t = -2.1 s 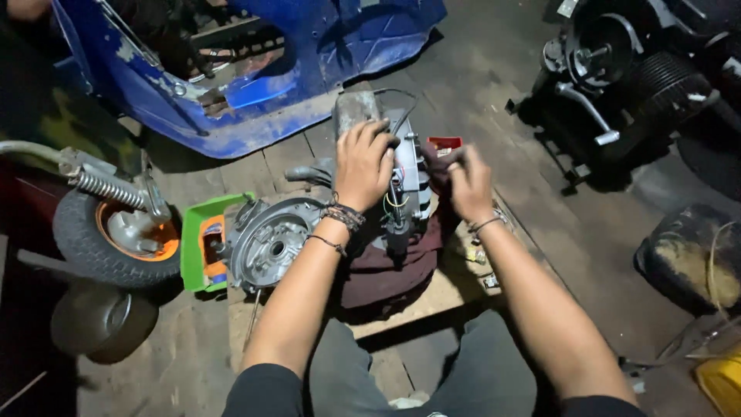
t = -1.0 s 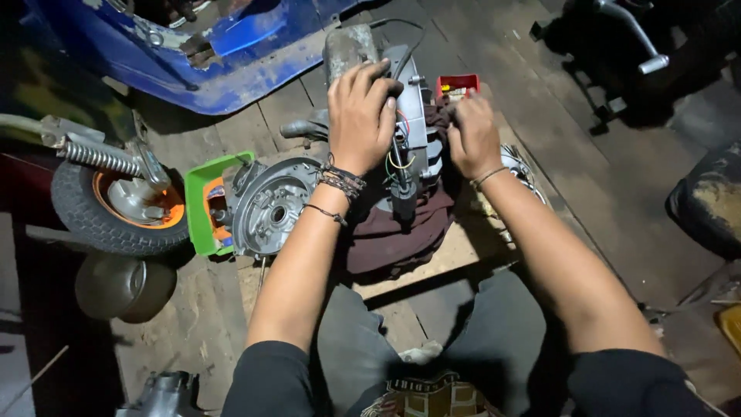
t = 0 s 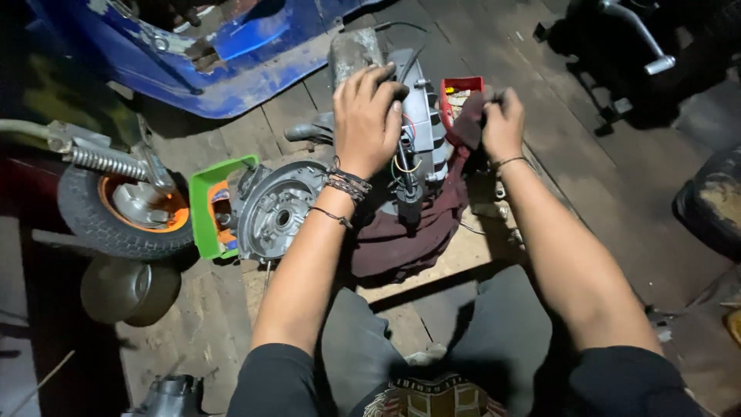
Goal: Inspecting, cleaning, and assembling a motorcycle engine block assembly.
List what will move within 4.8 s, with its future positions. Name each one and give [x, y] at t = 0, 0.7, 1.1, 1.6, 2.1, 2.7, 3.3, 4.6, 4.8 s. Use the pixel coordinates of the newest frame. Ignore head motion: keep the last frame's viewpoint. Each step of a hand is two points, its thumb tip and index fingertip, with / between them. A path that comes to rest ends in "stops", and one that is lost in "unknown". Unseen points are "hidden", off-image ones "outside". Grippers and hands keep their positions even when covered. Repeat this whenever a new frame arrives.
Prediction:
maroon cleaning rag: [417, 234] [414, 240] [416, 238] [412, 240] [413, 241] [413, 239] [407, 246] [418, 240] [416, 240]
grey engine block assembly: [390, 132] [392, 131] [389, 133] [388, 139] [389, 140] [392, 140] [389, 147] [399, 131] [399, 130]
right hand: [491, 105]/[490, 105] [445, 110]/[438, 102] [467, 103]/[463, 93] [444, 109]/[436, 106] [465, 97]/[462, 91] [452, 102]/[447, 107] [444, 106]/[435, 112] [457, 139]/[449, 128] [465, 154]/[447, 134]

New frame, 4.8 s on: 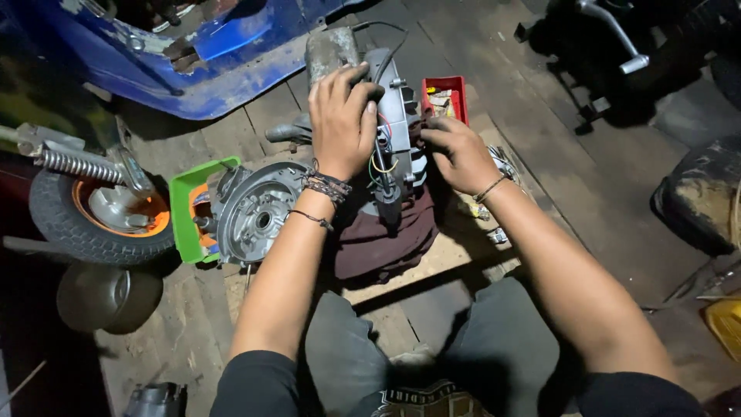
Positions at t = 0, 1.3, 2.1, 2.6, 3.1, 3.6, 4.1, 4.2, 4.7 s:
maroon cleaning rag: [394, 241] [412, 228] [396, 238] [411, 230] [393, 242] [394, 243] [407, 233] [408, 230] [393, 243]
right hand: [441, 154]/[423, 134] [488, 95]/[488, 93] [421, 113]/[421, 113] [496, 114]/[495, 124] [437, 130]/[430, 121] [428, 105]/[415, 100] [457, 128]/[461, 128] [461, 112]/[462, 113] [423, 101]/[415, 102]

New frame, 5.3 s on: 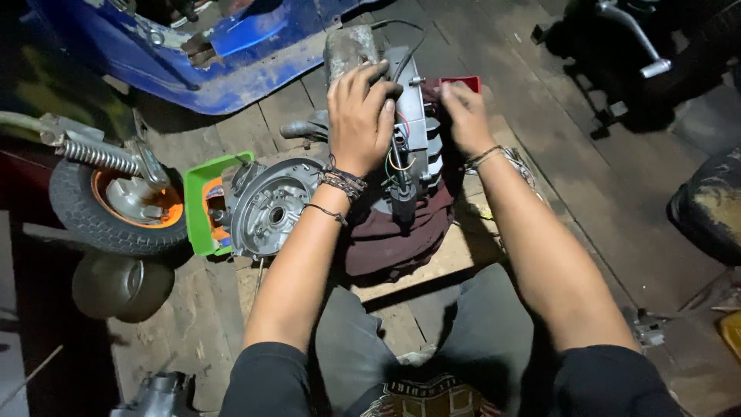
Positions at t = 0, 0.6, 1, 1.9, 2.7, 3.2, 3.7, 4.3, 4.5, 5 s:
maroon cleaning rag: [408, 240] [414, 229] [409, 236] [408, 235] [408, 237] [412, 236] [410, 237] [409, 237] [410, 239] [415, 226]
right hand: [444, 93]/[435, 92] [462, 111]/[463, 114] [438, 86]/[432, 95] [441, 91]/[433, 95] [444, 95]/[441, 105] [467, 102]/[469, 106] [451, 99]/[449, 106] [440, 71]/[432, 80] [444, 82]/[440, 96] [462, 112]/[465, 115]

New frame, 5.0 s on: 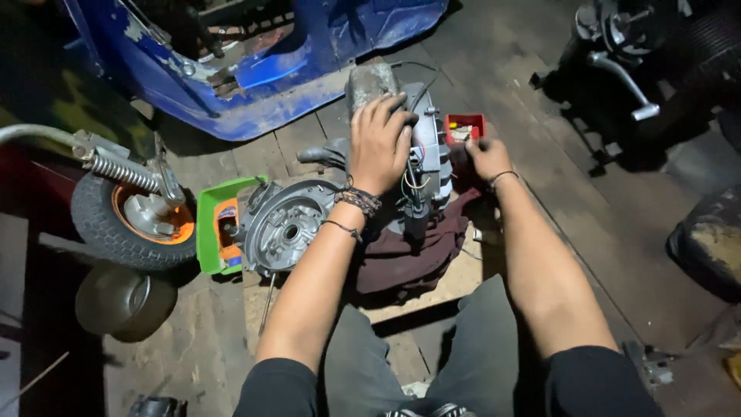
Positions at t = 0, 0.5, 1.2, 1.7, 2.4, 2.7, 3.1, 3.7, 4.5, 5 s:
maroon cleaning rag: [421, 250] [416, 257] [413, 258] [413, 258] [422, 271] [490, 207] [504, 133] [455, 152] [446, 139] [446, 156]
left hand: [409, 126]/[416, 119] [409, 126]/[414, 117] [412, 129]/[417, 115] [412, 129]/[415, 117] [411, 129]/[412, 109] [399, 121]/[396, 102] [419, 153]/[414, 121] [420, 162]/[433, 149] [416, 162]/[413, 158] [418, 161]/[416, 158]
right hand: [469, 145]/[470, 147] [448, 133]/[443, 125] [453, 156]/[450, 148] [460, 166]/[451, 146] [460, 258]/[458, 253] [563, 173]/[565, 167] [537, 117]/[523, 103] [458, 121]/[462, 113] [433, 158]/[440, 138] [439, 167]/[447, 157]

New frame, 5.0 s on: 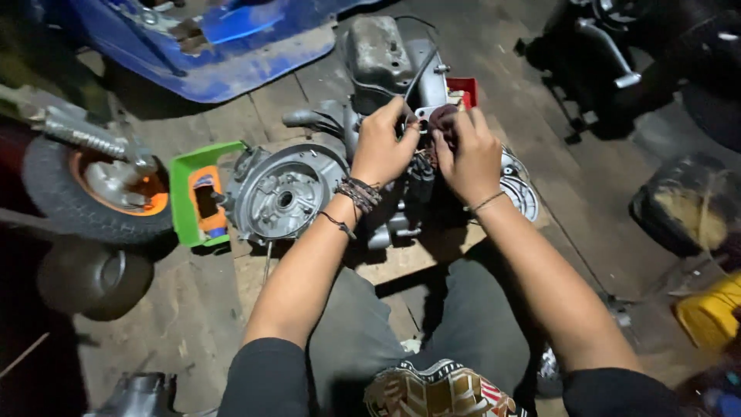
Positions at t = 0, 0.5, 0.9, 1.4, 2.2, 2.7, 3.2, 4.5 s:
maroon cleaning rag: [442, 124] [442, 108] [448, 141] [445, 110] [435, 128] [439, 136] [447, 136] [445, 179]
left hand: [415, 128]/[412, 125] [410, 127]/[405, 123] [414, 134]/[410, 131] [424, 134]/[411, 130] [419, 145]/[415, 137] [421, 140]/[413, 124] [416, 141]/[408, 127] [425, 136]/[424, 136]
right hand: [435, 135]/[444, 125] [438, 106]/[439, 92] [439, 146]/[451, 142] [434, 109]/[448, 101] [432, 128]/[438, 116] [438, 133]/[440, 122] [443, 130]/[446, 118] [452, 177]/[449, 167]

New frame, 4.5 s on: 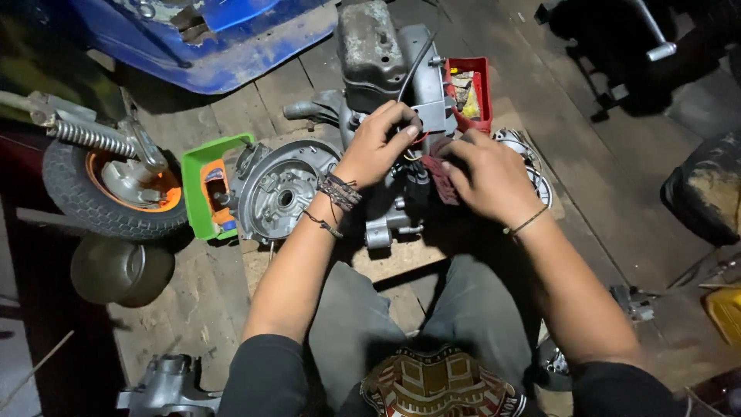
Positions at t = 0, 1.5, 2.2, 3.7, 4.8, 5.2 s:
maroon cleaning rag: [442, 171] [438, 159] [459, 186] [510, 97] [453, 121] [450, 103]
left hand: [417, 128]/[417, 127] [413, 124]/[415, 124] [413, 119]/[416, 118] [409, 119]/[411, 115] stops
right hand: [449, 170]/[446, 159] [438, 156]/[445, 142] [489, 164]/[483, 159] [547, 92]/[552, 86] [483, 108]/[485, 95] [439, 98]/[447, 83]

